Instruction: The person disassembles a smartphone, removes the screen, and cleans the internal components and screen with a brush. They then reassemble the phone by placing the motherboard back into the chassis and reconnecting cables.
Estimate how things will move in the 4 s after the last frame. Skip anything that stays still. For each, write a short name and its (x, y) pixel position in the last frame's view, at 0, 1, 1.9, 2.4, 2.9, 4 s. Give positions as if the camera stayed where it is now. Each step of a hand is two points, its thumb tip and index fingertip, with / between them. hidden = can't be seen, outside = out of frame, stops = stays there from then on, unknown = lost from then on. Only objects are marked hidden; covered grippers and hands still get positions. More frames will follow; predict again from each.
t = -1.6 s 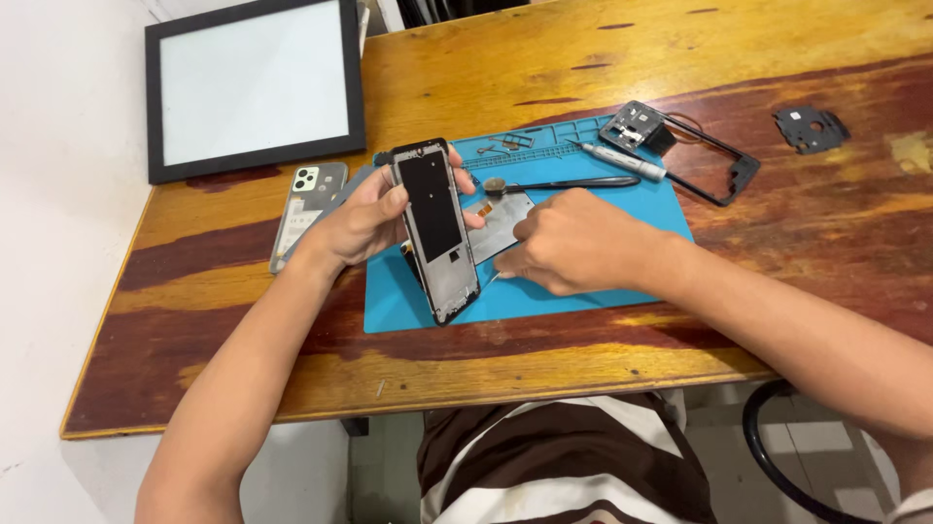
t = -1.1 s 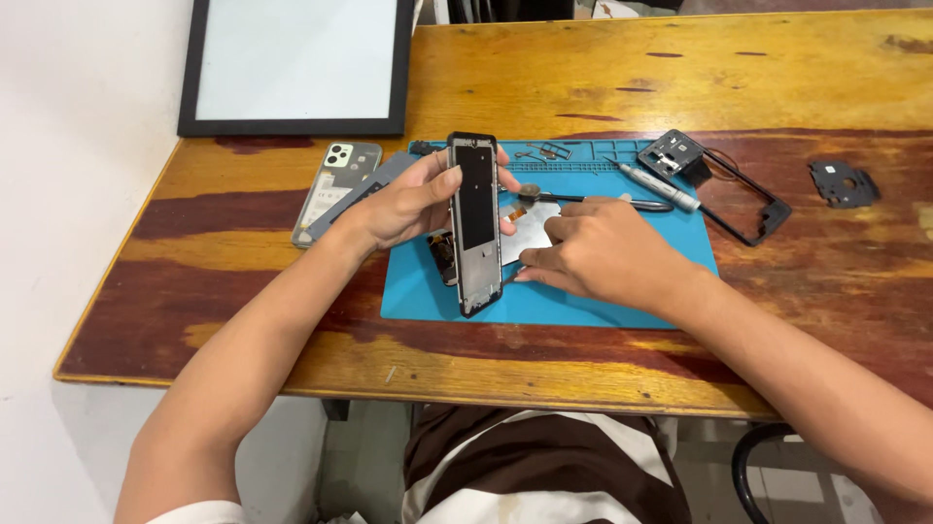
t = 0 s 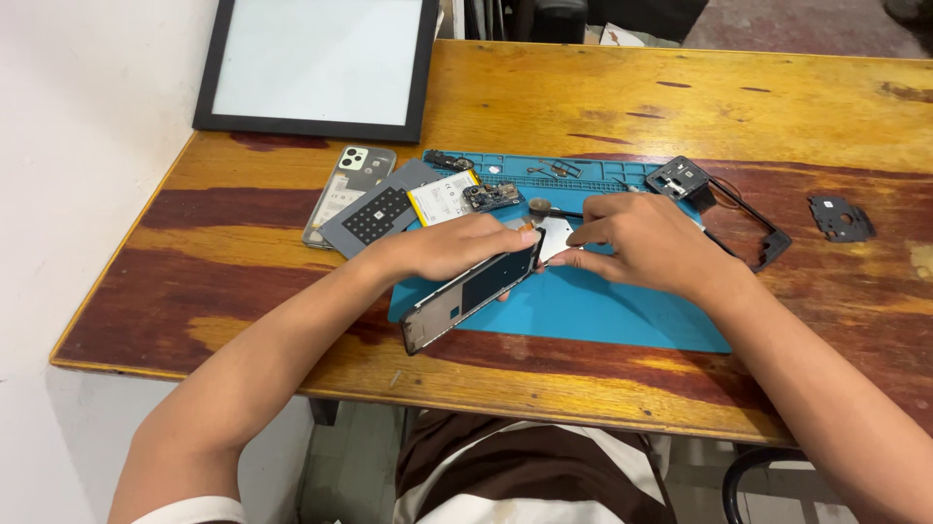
phone chassis with black and silver inner plate: (474, 288) (479, 289) (475, 289) (478, 292) (488, 280) (486, 221)
thin metal pry tool: hidden hidden (480, 305) (475, 314) (475, 331) (542, 203)
left hand: (535, 233)/(516, 286) (537, 233)/(505, 281) (535, 243)/(509, 284) (538, 246)/(519, 280) (536, 224)/(540, 259) (445, 122)/(537, 153)
right hand: (560, 265)/(573, 246) (556, 273)/(585, 257) (523, 310)/(520, 298) (520, 317)/(508, 298) (501, 333)/(501, 303) (523, 278)/(536, 200)

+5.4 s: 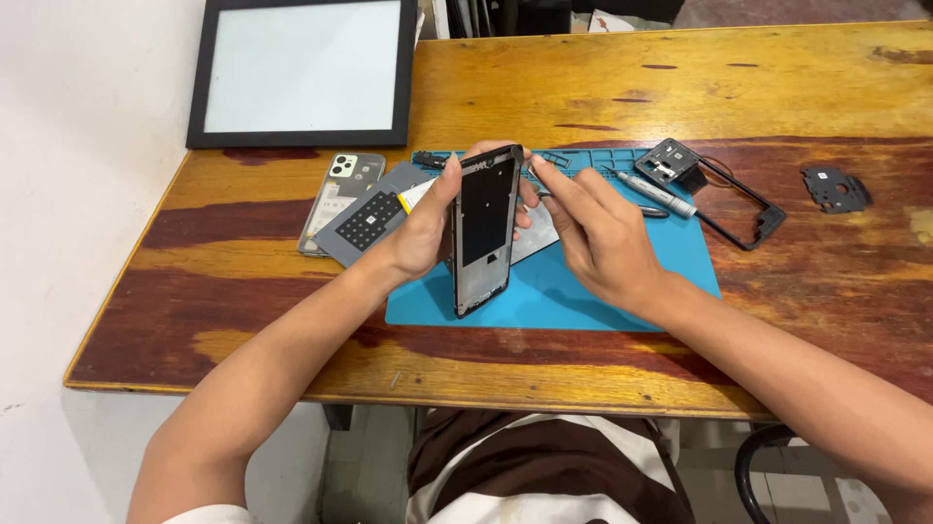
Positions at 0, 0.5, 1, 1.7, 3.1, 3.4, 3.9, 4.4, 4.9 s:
phone chassis with black and silver inner plate: (485, 229) (488, 229) (488, 228) (507, 249) (494, 238) (495, 238) (489, 235) (491, 240) (484, 239)
thin metal pry tool: (541, 189) (540, 188) (539, 184) (540, 167) (535, 167) (535, 167) (522, 181) (513, 188) (504, 213)
left hand: (446, 155)/(525, 157) (450, 158)/(526, 156) (450, 158)/(525, 155) (502, 235)/(530, 185) (479, 187)/(519, 140) (491, 190)/(521, 138) (486, 181)/(502, 140) (499, 195)/(502, 148) (485, 175)/(484, 146)
right hand: (549, 204)/(538, 158) (550, 202)/(537, 158) (549, 203)/(536, 160) (557, 195)/(549, 152) (556, 201)/(540, 153) (554, 206)/(538, 152) (550, 221)/(525, 164) (548, 237)/(519, 171) (550, 266)/(506, 204)

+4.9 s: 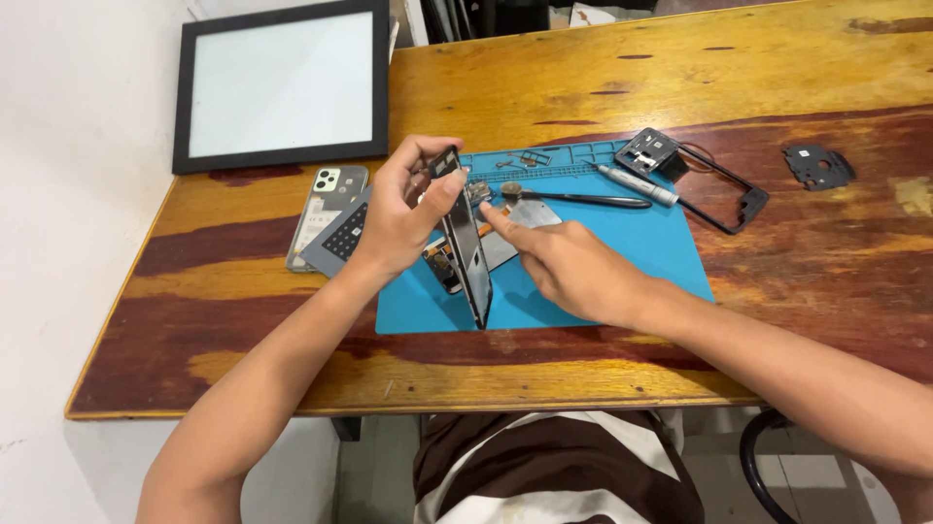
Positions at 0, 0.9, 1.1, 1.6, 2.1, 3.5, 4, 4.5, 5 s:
phone chassis with black and silver inner plate: (465, 240) (465, 238) (463, 236) (461, 235) (457, 234) (438, 231) (420, 215) (399, 227) (430, 248)
thin metal pry tool: (484, 213) (484, 236) (484, 235) (494, 271) (492, 270) hidden hidden (570, 188) (570, 188)
black-handled cleaning brush: (577, 196) (577, 196) (577, 196) (577, 196) (577, 196) (577, 196) (553, 186) (541, 221) (574, 184)
left hand: (459, 177)/(458, 148) (455, 170)/(458, 150) (448, 165)/(455, 152) (442, 162)/(449, 154) (436, 152)/(444, 161) (412, 132)/(463, 161) (385, 118)/(451, 157) (426, 139)/(441, 179) (481, 283)/(453, 206)
right hand: (534, 261)/(486, 204) (551, 277)/(488, 231) (542, 274)/(476, 219) (559, 313)/(496, 269) (556, 325)/(500, 264) (577, 165)/(578, 158) (553, 194)/(561, 182) (541, 229)/(527, 221) (589, 194)/(557, 176)

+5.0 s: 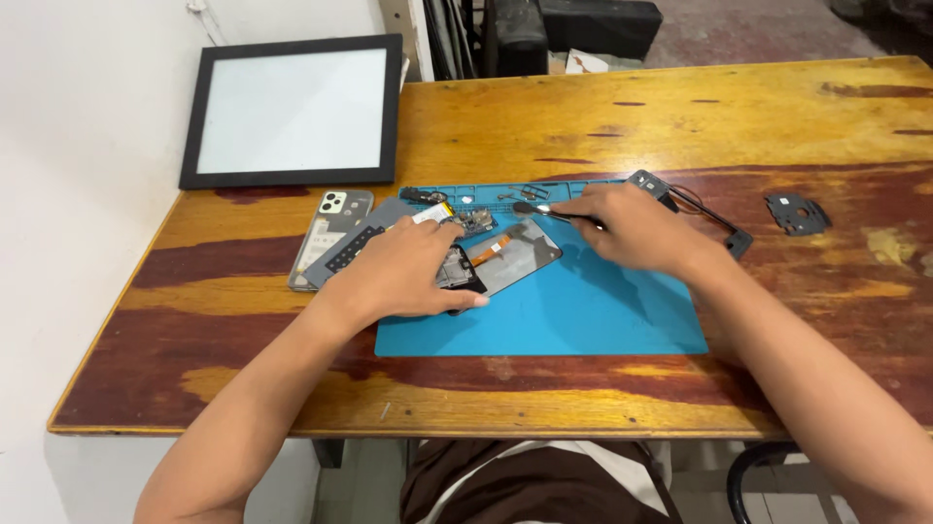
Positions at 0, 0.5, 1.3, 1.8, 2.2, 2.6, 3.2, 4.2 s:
phone chassis with black and silver inner plate: (430, 271) (442, 268) (447, 269) (435, 265) (391, 278) (399, 275) (405, 296) (402, 345)
black-handled cleaning brush: (571, 217) (583, 225) (570, 259) (556, 295) (546, 264) (532, 272) (573, 272) (600, 209)
phone screen panel with orange flex cable: (500, 262) (500, 262) (500, 262) (500, 262) (500, 262) (500, 262) (500, 262) (522, 277)
left hand: (479, 307)/(454, 232) (474, 306)/(471, 234) (486, 310)/(488, 235) (469, 318)/(472, 233) (467, 227)/(455, 227) (423, 186)/(441, 218) (480, 249)/(447, 216) (516, 307)/(491, 249)
right hand: (584, 227)/(554, 208) (591, 240)/(566, 225) (579, 268)/(557, 257) (570, 300)/(550, 298) (555, 273)/(546, 280) (527, 283)/(514, 274) (564, 287)/(561, 294) (598, 210)/(614, 217)

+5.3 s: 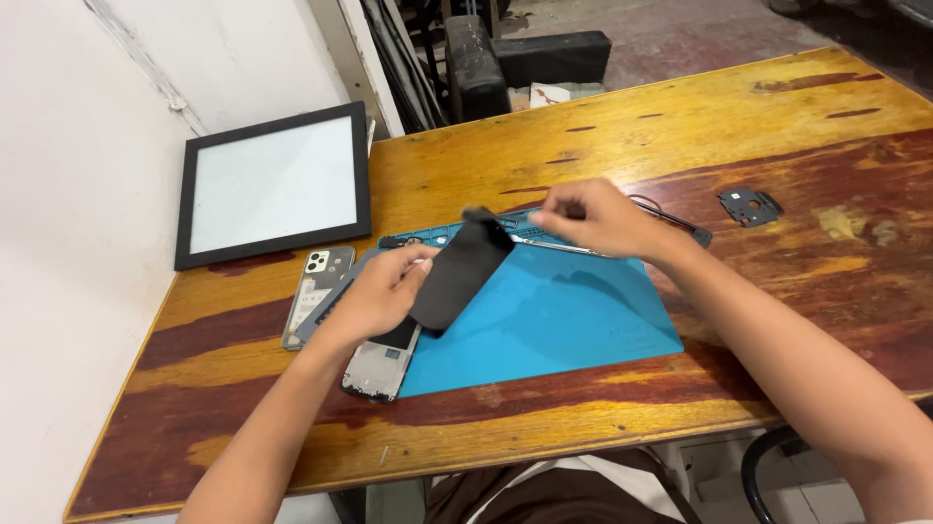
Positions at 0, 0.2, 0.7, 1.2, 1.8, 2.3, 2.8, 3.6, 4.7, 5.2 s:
black-handled cleaning brush: (528, 218) (505, 244) (513, 225) (497, 287) (498, 229) (492, 265) (488, 289) (493, 263) (493, 246) (493, 227)
phone screen panel with orange flex cable: (461, 275) (468, 251) (454, 262) (447, 259) (453, 261) (453, 263) (454, 259) (460, 264) (462, 267) (455, 263)
left hand: (429, 266)/(446, 264) (433, 243)/(458, 246) (422, 234)/(475, 248) (423, 233)/(472, 240) (424, 240)/(475, 246) (426, 241)/(475, 251) (425, 240)/(474, 245) (429, 243)/(479, 251) (430, 247)/(481, 254) (423, 239)/(480, 253)
right hand: (534, 221)/(547, 229) (518, 247)/(533, 250) (517, 231)/(542, 249) (508, 289)/(538, 300) (504, 239)/(529, 256) (503, 272)/(520, 284) (498, 290)/(528, 301) (497, 271)/(520, 284) (494, 254)/(526, 265) (494, 233)/(512, 244)

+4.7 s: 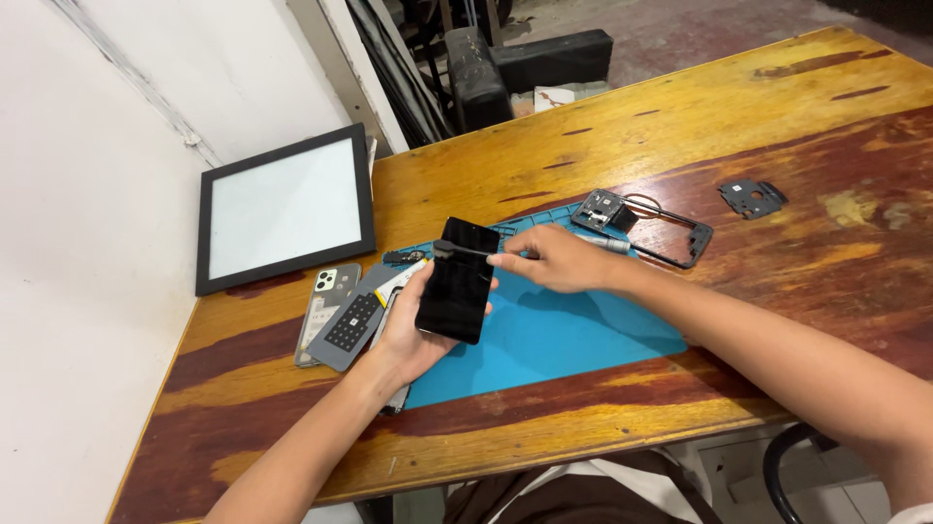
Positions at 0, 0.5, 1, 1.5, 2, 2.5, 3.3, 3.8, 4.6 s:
black-handled cleaning brush: (493, 256) (491, 238) (495, 231) (482, 257) (496, 239) (475, 272) (471, 275) (455, 318) (456, 299)
phone screen panel with orange flex cable: (459, 279) (451, 276) (457, 283) (455, 280) (444, 273) stops
left hand: (430, 261)/(481, 264) (422, 253)/(478, 264) (428, 258)/(484, 264) (427, 256)/(481, 265) (412, 252)/(470, 256) (415, 250)/(464, 261) (408, 249)/(463, 258) (410, 253)/(462, 256) (367, 250)/(459, 258)
right hand: (494, 264)/(527, 273) (492, 243)/(511, 253) (493, 235)/(521, 251) (488, 260)/(511, 271) (499, 245)/(526, 260) (483, 279)/(510, 291) (471, 285)/(505, 288) (465, 326)/(497, 325) (468, 312)/(497, 316)

